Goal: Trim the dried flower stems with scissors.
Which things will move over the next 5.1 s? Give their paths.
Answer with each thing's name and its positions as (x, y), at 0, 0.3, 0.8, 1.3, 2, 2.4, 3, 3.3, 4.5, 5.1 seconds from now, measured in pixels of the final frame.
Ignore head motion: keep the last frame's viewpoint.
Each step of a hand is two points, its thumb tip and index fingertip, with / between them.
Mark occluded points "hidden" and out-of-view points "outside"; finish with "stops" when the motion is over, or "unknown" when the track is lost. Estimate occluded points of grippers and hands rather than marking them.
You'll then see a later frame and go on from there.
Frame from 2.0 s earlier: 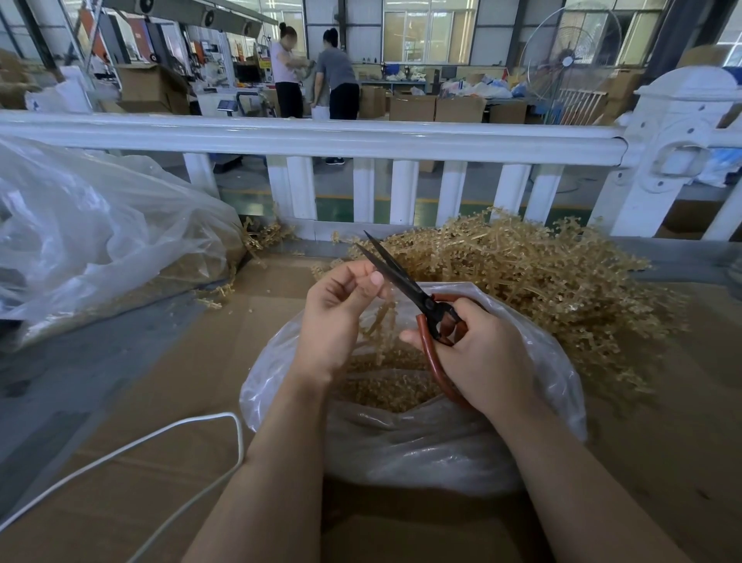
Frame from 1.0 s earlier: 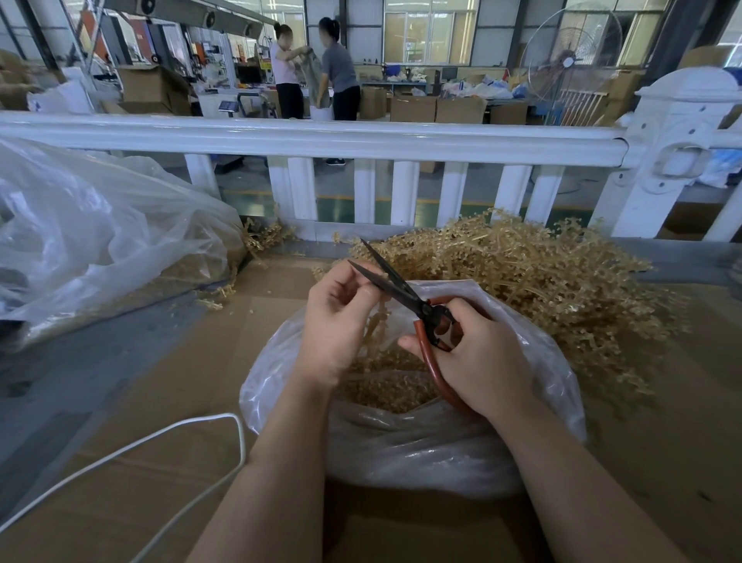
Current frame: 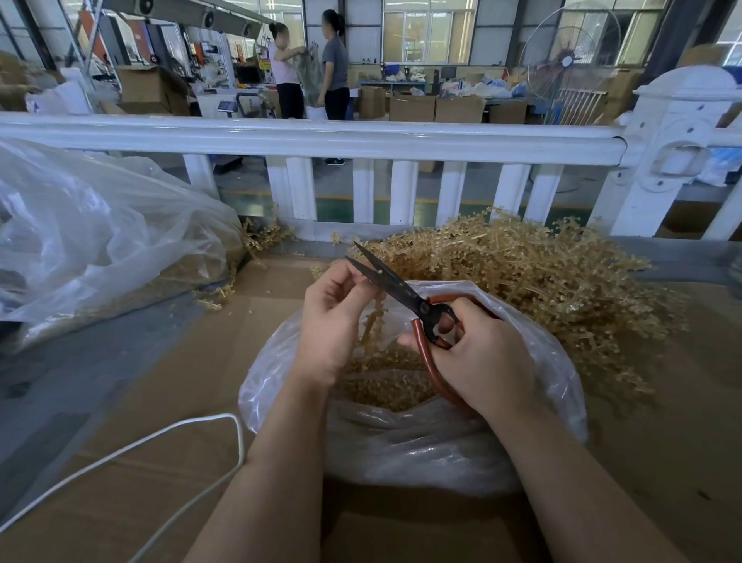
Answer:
red-handled scissors: (425, 310) (425, 309) (427, 307) (433, 295) (501, 275) (500, 276) (485, 280) (468, 285) (424, 309) (424, 308)
golden dried flower sprig: (376, 312) (375, 313) (376, 310) (399, 313) (434, 295) (434, 297) (406, 281) (408, 286) (348, 248) (352, 246)
left hand: (373, 282)/(381, 283) (375, 284)/(381, 284) (373, 278)/(381, 280) (394, 282)/(394, 277) (418, 311)/(418, 314) (422, 319)/(428, 314) (415, 297)/(415, 303) (424, 305)/(421, 302) (374, 281)/(381, 273) (377, 285)/(378, 276)
right hand: (399, 335)/(434, 326) (400, 335)/(435, 325) (401, 335)/(434, 328) (407, 321)/(411, 323) (457, 286)/(449, 299) (457, 287)/(440, 300) (440, 297)/(436, 296) (428, 308)/(432, 308) (397, 340)/(435, 319) (398, 336)/(436, 325)

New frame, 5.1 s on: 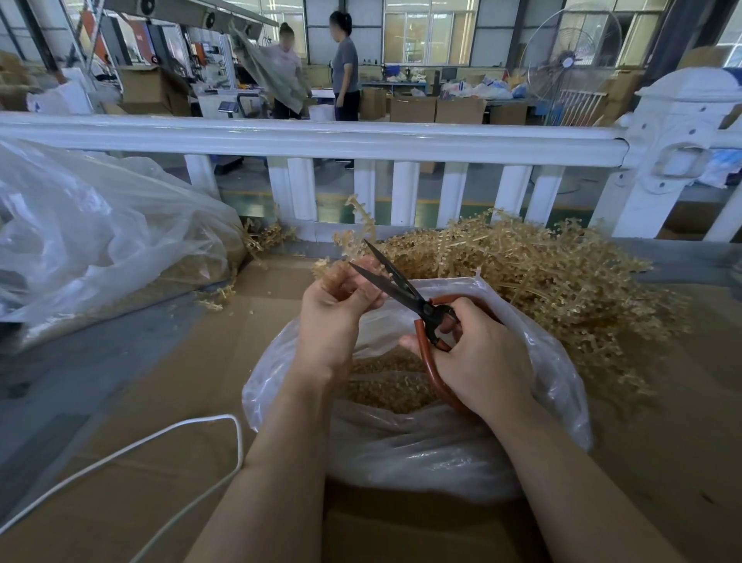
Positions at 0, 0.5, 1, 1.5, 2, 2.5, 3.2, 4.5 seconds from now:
golden dried flower sprig: (354, 247) (353, 249) (352, 250) (359, 256) (361, 251) (365, 260) (367, 263) (367, 267)
left hand: (378, 287)/(380, 277) (377, 285)/(378, 273) (375, 286)/(375, 286) (382, 290)/(387, 292) (376, 272)/(384, 279) (379, 283)/(387, 287) stops
right hand: (399, 338)/(437, 326) (402, 337)/(440, 331) (403, 336)/(445, 336) (403, 335)/(447, 334) (405, 334)/(450, 334) (403, 335)/(443, 323) stops

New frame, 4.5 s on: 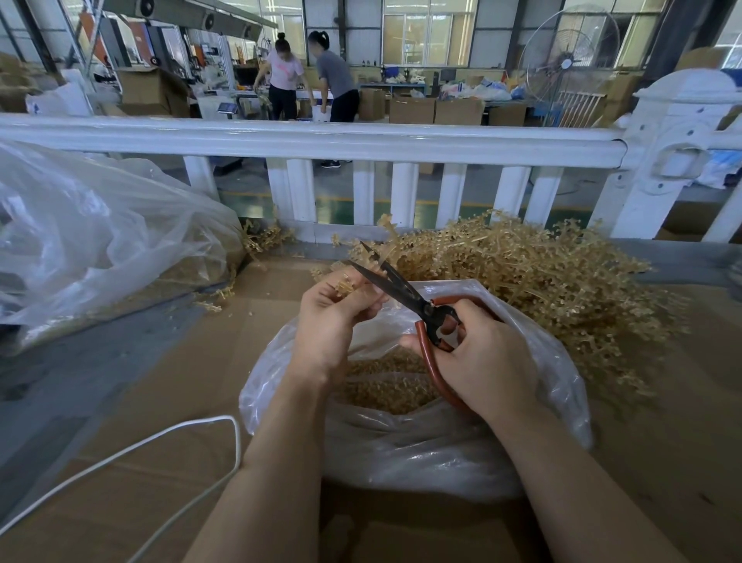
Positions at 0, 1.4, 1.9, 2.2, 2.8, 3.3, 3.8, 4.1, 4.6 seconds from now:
red-handled scissors: (427, 311) (427, 313) (427, 314) (427, 317) (449, 302) (440, 307) (427, 310) stops
golden dried flower sprig: (366, 268) (368, 273) (366, 271) (348, 256) (413, 304) (393, 291) (382, 292) (382, 291) (382, 282)
left hand: (383, 290)/(387, 291) (387, 292)/(395, 291) (378, 284)/(387, 291) (350, 273)/(361, 273) (416, 313)/(423, 323) (397, 294)/(403, 300) (381, 292)/(388, 301) (382, 291)/(388, 295) (385, 286)/(392, 290)
right hand: (401, 338)/(440, 329) (404, 338)/(443, 334) (403, 339)/(441, 333) (405, 341)/(433, 327) (428, 320)/(430, 323) (409, 325)/(427, 314) (396, 345)/(443, 330) (397, 344)/(443, 336) (401, 339)/(451, 342)

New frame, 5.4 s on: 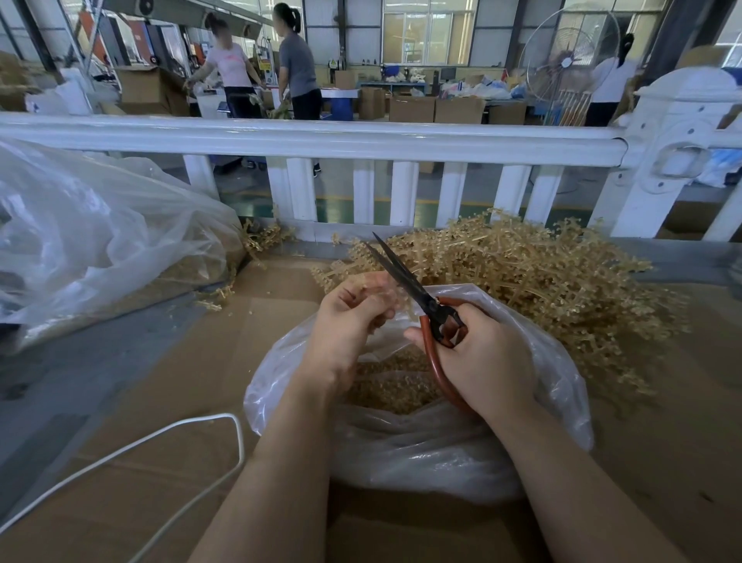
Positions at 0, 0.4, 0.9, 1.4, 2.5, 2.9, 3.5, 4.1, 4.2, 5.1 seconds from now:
red-handled scissors: (432, 308) (433, 307) (427, 312) (426, 311) (427, 310) (426, 311) (427, 309) (445, 311) (449, 309) (422, 315)
golden dried flower sprig: (394, 297) (392, 289) (380, 310) (383, 310) (374, 311) (379, 320) (378, 324) (389, 320) (396, 314) (395, 315)
left hand: (391, 299)/(394, 290) (389, 287)/(395, 287) (386, 292)/(381, 290) (381, 296)/(385, 286) (378, 279)/(384, 278) (390, 289)/(393, 289) (390, 299)/(391, 300) (366, 286)/(366, 291) (364, 284)/(363, 287) (383, 300)/(389, 291)
right hand: (408, 329)/(438, 325) (407, 330)/(438, 327) (399, 339)/(435, 323) (399, 338)/(441, 331) (400, 338)/(440, 333) (400, 342)/(438, 329) (402, 338)/(439, 329) (413, 330)/(439, 321) (416, 325)/(443, 325) (403, 334)/(436, 327)

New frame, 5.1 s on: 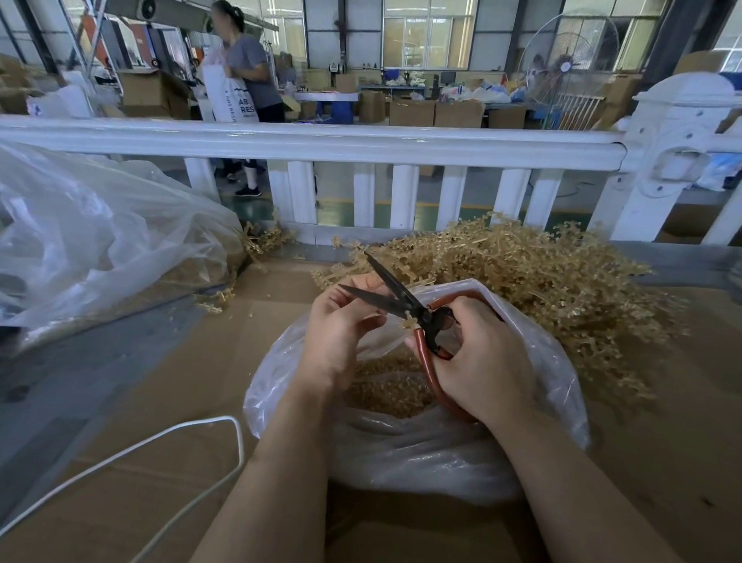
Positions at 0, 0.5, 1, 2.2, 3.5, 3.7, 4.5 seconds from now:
red-handled scissors: (423, 317) (425, 315) (426, 314) (431, 313) (465, 292) (472, 282) (489, 277)
golden dried flower sprig: (397, 317) (400, 317) (401, 314) (405, 315) (401, 293) (396, 293) (381, 302)
left hand: (385, 302)/(390, 293) (388, 303)/(391, 293) (392, 303)/(392, 297) (389, 294)/(391, 292) (387, 292)/(399, 290) (388, 297)/(395, 296) (407, 333)/(413, 313)
right hand: (405, 336)/(437, 329) (408, 336)/(445, 333) (404, 339)/(449, 344) (408, 338)/(444, 333) (430, 308)/(432, 313) (424, 319)/(438, 311) (446, 300)/(451, 306)

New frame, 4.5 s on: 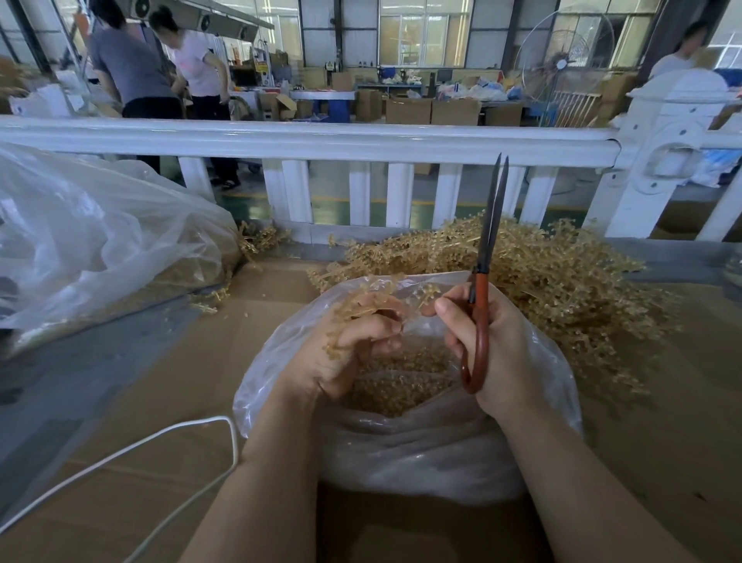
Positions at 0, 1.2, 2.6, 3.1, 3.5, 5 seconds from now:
red-handled scissors: (481, 276) (496, 276) (419, 311) stops
golden dried flower sprig: (373, 302) (405, 299) (355, 258) (347, 255) (347, 254) (353, 261)
left hand: (399, 333)/(405, 312) (426, 333)/(431, 319) (367, 280)/(376, 272) (367, 282)/(375, 274) (366, 281)/(374, 272) (372, 287)/(377, 282)
right hand: (438, 300)/(444, 305) (441, 297)/(447, 303) (397, 341)/(428, 323) (393, 341)/(426, 327) (394, 340)/(432, 337) (395, 340)/(433, 333)

